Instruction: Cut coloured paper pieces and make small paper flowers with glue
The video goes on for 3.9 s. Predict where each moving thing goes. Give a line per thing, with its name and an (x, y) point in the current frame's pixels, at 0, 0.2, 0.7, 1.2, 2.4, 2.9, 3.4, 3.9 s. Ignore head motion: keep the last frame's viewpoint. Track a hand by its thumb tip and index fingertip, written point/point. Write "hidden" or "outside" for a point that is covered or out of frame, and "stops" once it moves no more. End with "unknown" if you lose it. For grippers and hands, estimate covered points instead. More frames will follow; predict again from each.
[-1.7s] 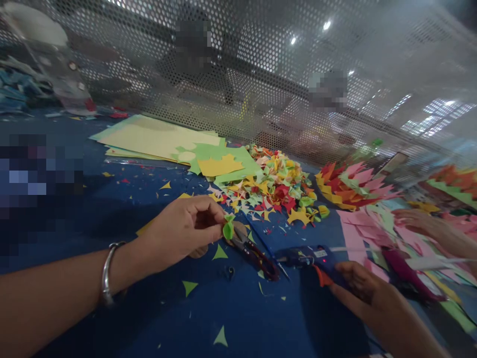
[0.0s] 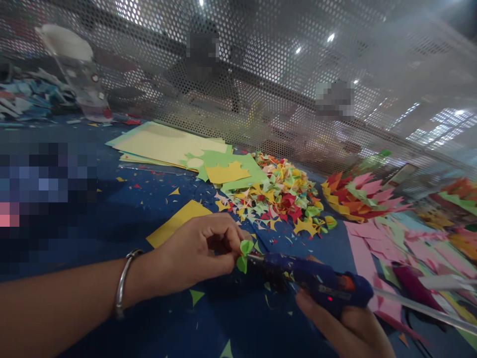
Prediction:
small green paper flower: (244, 255) (244, 255) (243, 255) (244, 256) (243, 259) (242, 255) (240, 242) (239, 241)
blue hot glue gun: (317, 280) (319, 283) (319, 285) (318, 286) (318, 284) (327, 270) (316, 246) (304, 244)
left hand: (234, 260)/(235, 259) (234, 259)/(234, 260) (234, 259)/(233, 260) (232, 261)/(234, 261) (234, 263)/(235, 261) (235, 260)/(233, 255) (229, 241)/(231, 243) (230, 238)/(232, 241)
right hand: (298, 301)/(292, 289) (296, 298)/(293, 282) (298, 308)/(302, 268) (302, 314)/(305, 274) (296, 292)/(294, 287) (302, 279)/(303, 291) (306, 250)/(326, 286) (267, 285)/(266, 288)

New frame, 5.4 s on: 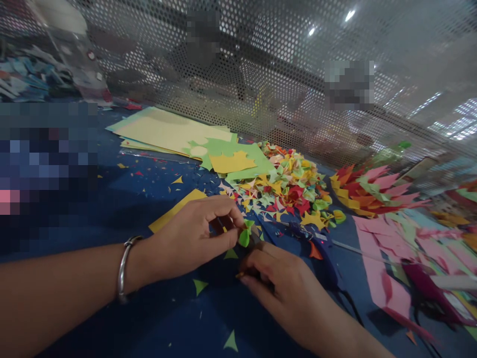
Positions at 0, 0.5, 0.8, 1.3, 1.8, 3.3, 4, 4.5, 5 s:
small green paper flower: (245, 234) (247, 236) (251, 243) (251, 244) (252, 246) (249, 238) stops
tiny yellow paper strip: (240, 275) (264, 249) (264, 248) (261, 248) (262, 250) (260, 241) stops
left hand: (235, 231)/(238, 234) (235, 233)/(238, 238) (237, 238)/(244, 245) (235, 241)/(243, 248) (235, 243)/(241, 250) (233, 237)/(236, 242) (239, 241)/(236, 246) (229, 240)/(233, 246) (232, 238)/(233, 245)
right hand: (248, 276)/(243, 282) (268, 252)/(263, 256) (268, 251)/(264, 255) (268, 250)/(262, 253) (267, 252)/(261, 257) (270, 249)/(263, 244) (264, 246)/(260, 246) (262, 248)/(258, 251) (260, 250)/(258, 252)

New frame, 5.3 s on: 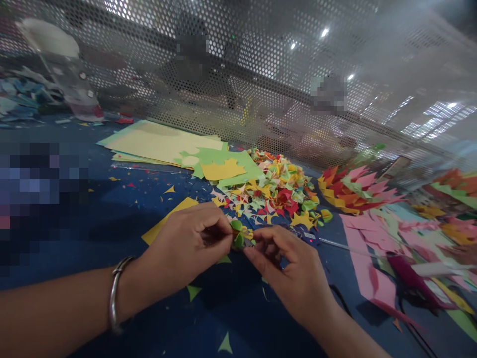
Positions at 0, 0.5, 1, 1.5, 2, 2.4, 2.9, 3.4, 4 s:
small green paper flower: (238, 235) (244, 237) (265, 219) (326, 211) hidden hidden hidden hidden hidden
dark red thread snips: hidden hidden (261, 262) (261, 262) (261, 262) (246, 244) (248, 248) (251, 257) (255, 260)
rectangular yellow paper sheet: (170, 219) (170, 219) (170, 219) (170, 219) (170, 219) (170, 219) (179, 229) (169, 231) (179, 225)
left hand: (227, 234)/(224, 244) (236, 240)/(230, 243) (233, 225)/(226, 234) (230, 228)/(223, 237) (214, 206)/(216, 207) (197, 197)/(199, 194) (197, 221)/(193, 206) (190, 207)/(198, 201) (207, 170)/(210, 171)
right hand: (248, 248)/(250, 244) (254, 246)/(253, 255) (273, 233)/(270, 240) (318, 196)/(319, 196) (267, 220)/(266, 226) (244, 255)/(250, 260) (248, 251)/(255, 262) (245, 245)/(251, 255) (248, 239)/(252, 252)

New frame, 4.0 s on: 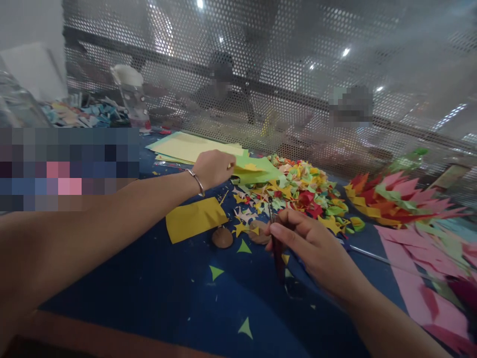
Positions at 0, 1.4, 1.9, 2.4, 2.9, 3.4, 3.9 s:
dark red thread snips: (277, 245) hidden hidden (270, 189) (282, 182) (233, 222) (258, 207)
yellow paper with scalloped edge: (246, 168) (247, 180) (249, 184) (240, 184) (237, 183) (219, 169) (226, 181)
brown cardboard disc: (222, 238) (222, 238) (222, 238) (222, 238) (222, 238) (222, 238) (241, 211)
left hand: (231, 167)/(233, 170) (238, 185)/(243, 182) (236, 181)/(242, 178) (238, 189)/(236, 179) (235, 175)/(228, 161) (232, 173)/(233, 169) (235, 185)/(237, 184)

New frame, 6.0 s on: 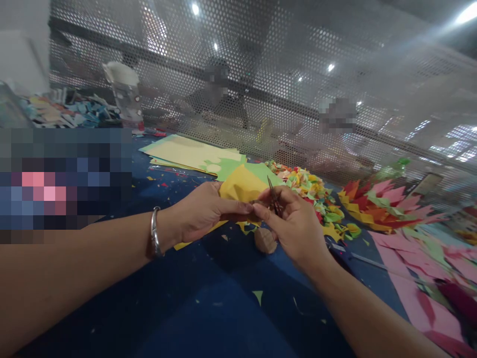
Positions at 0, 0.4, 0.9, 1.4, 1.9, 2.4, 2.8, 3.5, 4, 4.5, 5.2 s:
dark red thread snips: (274, 199) (270, 193) (268, 208) (264, 198) (266, 190) (279, 193) (270, 189) (260, 197) stops
yellow paper with scalloped edge: (243, 185) (236, 172) (234, 171) (234, 171) (235, 168) (246, 169) (252, 154) (255, 160) (265, 164) (266, 166) (270, 169)
brown cardboard disc: (252, 210) (246, 197) (250, 191) (251, 193) (250, 192) (258, 196) (246, 193) stops
left hand: (259, 209)/(261, 198) (251, 195)/(250, 189) (250, 189)/(248, 180) (252, 191)/(251, 184) (252, 191)/(248, 184) (263, 198)/(261, 183) (255, 192)/(254, 189) (258, 190)/(243, 161) (259, 192)/(244, 165) (256, 192)/(243, 166) (252, 192)/(238, 167)
right hand: (254, 204)/(261, 202) (266, 188)/(262, 207) (260, 192)/(266, 218) (260, 191)/(266, 216) (266, 186)/(266, 210) (259, 196)/(262, 201) (264, 194)/(265, 213) (257, 193)/(258, 215) stops

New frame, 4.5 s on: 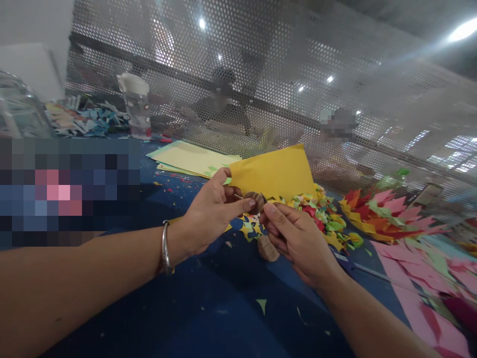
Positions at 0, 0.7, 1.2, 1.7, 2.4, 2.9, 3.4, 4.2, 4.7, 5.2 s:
yellow paper with scalloped edge: (271, 175) (275, 179) (277, 181) (274, 179) (274, 181) (280, 183) (284, 184) (284, 187) (282, 190) (275, 193)
left hand: (262, 200)/(248, 174) (258, 200)/(244, 176) (257, 200)/(245, 175) (255, 202)/(246, 178) (258, 204)/(248, 179) (260, 206)/(248, 181) (260, 207)/(246, 182) (262, 211)/(243, 182) (258, 210)/(247, 182) (259, 213)/(249, 186)
right hand: (263, 202)/(262, 223) (263, 203)/(263, 226) (262, 203)/(263, 226) (262, 204)/(263, 226) (261, 205)/(263, 225) (262, 204)/(264, 228) (264, 203)/(266, 228) (262, 207)/(266, 232) stops

